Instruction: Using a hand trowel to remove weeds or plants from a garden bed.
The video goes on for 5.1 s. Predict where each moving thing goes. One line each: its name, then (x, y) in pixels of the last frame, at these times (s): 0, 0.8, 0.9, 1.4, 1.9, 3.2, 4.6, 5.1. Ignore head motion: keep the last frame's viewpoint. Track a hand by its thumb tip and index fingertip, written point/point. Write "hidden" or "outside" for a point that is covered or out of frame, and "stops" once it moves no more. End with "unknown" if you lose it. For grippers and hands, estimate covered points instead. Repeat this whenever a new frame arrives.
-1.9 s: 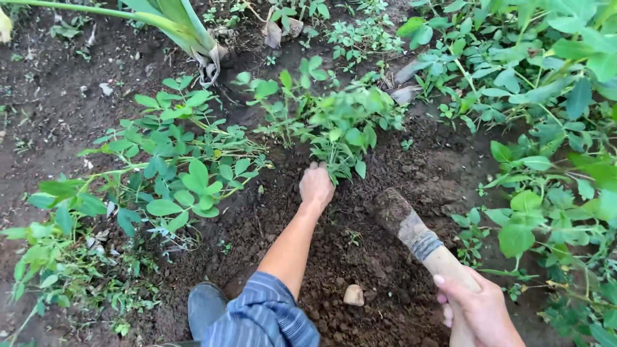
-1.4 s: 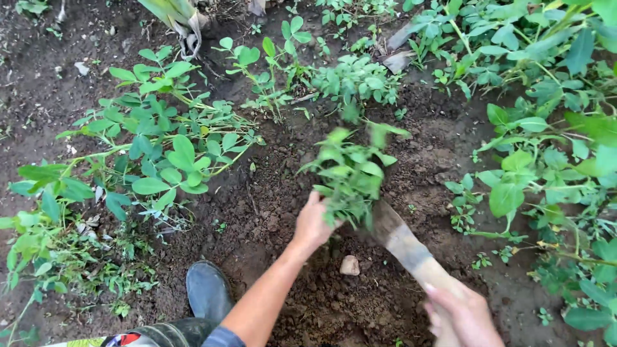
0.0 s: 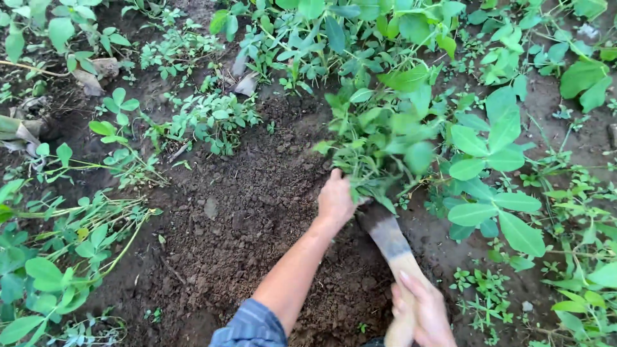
wooden-handled hand trowel: (401, 262) (389, 225) (389, 225) (395, 232) (383, 212) (377, 240) (292, 236) outside
bunch of leafy green weeds: (371, 154) (372, 141) (380, 139) (273, 140) (372, 110) (251, 159) (185, 191) outside
left hand: (363, 197)/(357, 179) (362, 175)/(361, 156) (368, 177)/(369, 158) (302, 158)/(300, 153) (355, 154)/(351, 137) (275, 190)/(275, 182) (222, 251)/(192, 228) outside
right hand: (404, 275)/(400, 273) (393, 234)/(388, 234) (391, 234)/(387, 236) (391, 249)/(393, 242) (387, 218)/(382, 219) (376, 256)/(378, 249) (309, 256)/(305, 230) outside

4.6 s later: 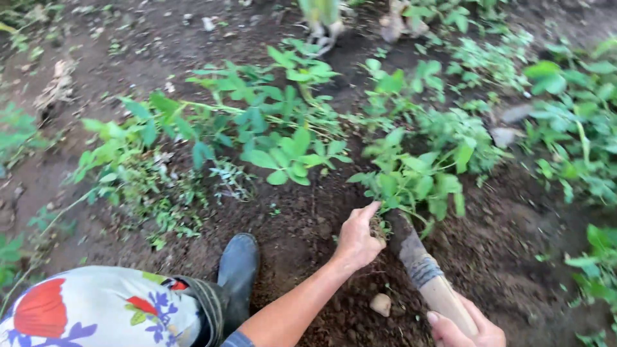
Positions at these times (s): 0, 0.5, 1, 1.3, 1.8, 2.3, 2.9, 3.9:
wooden-handled hand trowel: (431, 284) (238, 211) (294, 220) (400, 240) (485, 279) (488, 269) (403, 175) (401, 160)
bunch of leafy green weeds: (410, 178) (201, 152) (200, 160) (200, 160) (200, 160) hidden hidden hidden
clump of small-leaved weeds: hidden hidden hidden hidden hidden hidden (400, 109) (373, 72)
left hand: (382, 240)/(377, 201) (192, 196)/(182, 166) (256, 184)/(258, 181) (341, 190)/(342, 187) (400, 188)/(411, 189) (421, 72)/(434, 78) (385, 126)/(410, 111) (377, 84)/(381, 78)
right hand: (435, 316)/(445, 292) (234, 229)/(239, 210) (293, 236)/(298, 216) (398, 258)/(403, 249) (477, 294)/(479, 278) (481, 285)/(481, 269) (401, 180)/(398, 184) (399, 168)/(405, 166)

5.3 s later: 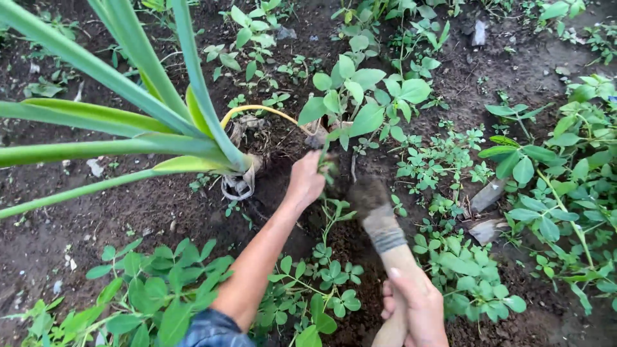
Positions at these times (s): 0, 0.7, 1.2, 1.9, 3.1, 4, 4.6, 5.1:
wooden-handled hand trowel: (394, 254) (368, 231) (376, 197) (391, 285) outside outside (443, 322) (467, 345)
clump of small-leaved weeds: (326, 164) (270, 96) (377, 121) (352, 150) (464, 262) (375, 185) (451, 250) (418, 179)
dried leaf on a long yellow stalk: (318, 135) (318, 135) (345, 111) (352, 180) (414, 225) (394, 214) (381, 207) hidden
left hand: (321, 167)/(326, 160) (296, 130)/(300, 132) (347, 138)/(355, 118) (336, 191)/(344, 180) (416, 273)/(432, 234) (374, 204)/(377, 208) (415, 257)/(408, 228) (411, 209)/(415, 199)
right hand: (390, 271)/(389, 266) (367, 254)/(378, 225) (378, 203)/(376, 205) (387, 315)/(394, 294) (441, 329)/(427, 309) outside (442, 338)/(436, 333) outside

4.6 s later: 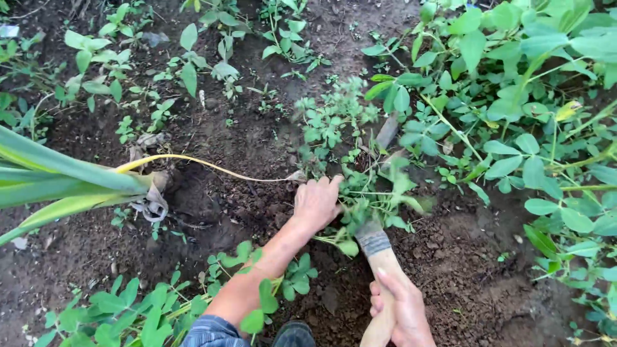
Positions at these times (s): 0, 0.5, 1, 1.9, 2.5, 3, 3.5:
wooden-handled hand trowel: (380, 258) (403, 269) (367, 235) (343, 189) (334, 187) (316, 169) (308, 150)
clump of small-leaved weeds: (371, 193) (325, 139) (318, 129) (359, 114) (265, 95) (208, 94) (288, 88)
dried leaf on a long yellow stalk: (299, 177) hidden hidden hidden (287, 191) stops
left hand: (344, 211)/(330, 188) (328, 169)/(329, 158) (315, 162)/(314, 147) (334, 136)/(328, 121) (276, 111)/(258, 101) (236, 104)/(224, 100) (273, 115)/(256, 100)
right hand: (380, 273)/(379, 270) (404, 288)/(399, 280) (372, 250)/(382, 233) (340, 199)/(344, 202) (335, 198)/(333, 199) (313, 186)/(319, 181) (304, 164)/(309, 164)

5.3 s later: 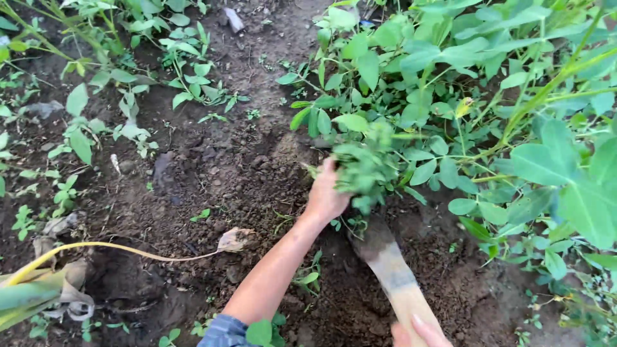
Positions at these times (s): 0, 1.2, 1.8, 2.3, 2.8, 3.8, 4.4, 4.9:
wooden-handled hand trowel: (403, 292) (371, 280) (424, 279) (432, 294) (415, 282) (413, 275) (415, 293) (385, 283)
clump of small-leaved weeds: (366, 166) (264, 180) (416, 196) (386, 172) (395, 189) (415, 186) (319, 166) (362, 207)
left hand: (355, 189)/(353, 170) (294, 192)/(295, 185) (389, 211)/(389, 192) (387, 194)/(376, 175) (360, 202)/(377, 190) (382, 191)/(384, 186) (339, 189)/(344, 168) (341, 227)/(335, 214)
right hand: (405, 324)/(398, 324) (386, 311)/(391, 269) (428, 296)/(422, 293) (440, 323)/(432, 336) (410, 303)/(409, 304) (416, 291)/(411, 290) (412, 323)/(431, 295) (391, 295)/(387, 296)

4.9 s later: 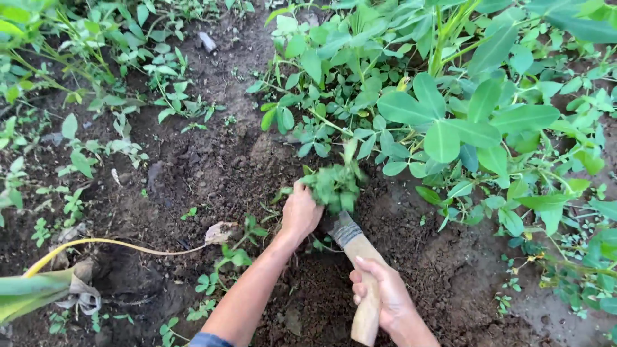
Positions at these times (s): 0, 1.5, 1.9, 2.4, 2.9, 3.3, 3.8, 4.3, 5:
wooden-handled hand trowel: (357, 249) (410, 266) (405, 262) (368, 242) (346, 237) (367, 235) (348, 222) (300, 206) (242, 211)
clump of small-leaved weeds: (335, 185) (391, 177) (300, 190) (272, 176) (311, 180) (268, 178) (271, 169) (220, 162) (198, 191)
left hand: (317, 205)/(311, 194) (362, 187)/(361, 182) (291, 203)/(284, 179) (294, 192)/(283, 186) (307, 223)/(290, 185) (260, 200)/(242, 181) (281, 199)/(256, 159) (236, 177)/(228, 158) (188, 207)/(190, 193)
right hand: (362, 257)/(360, 260) (413, 289)/(411, 285) (410, 288)/(408, 280) (373, 266)/(370, 262) (344, 268)/(354, 239) (365, 262)/(372, 239) (344, 249)/(352, 226) (302, 236)/(307, 208) (244, 241)/(249, 210)

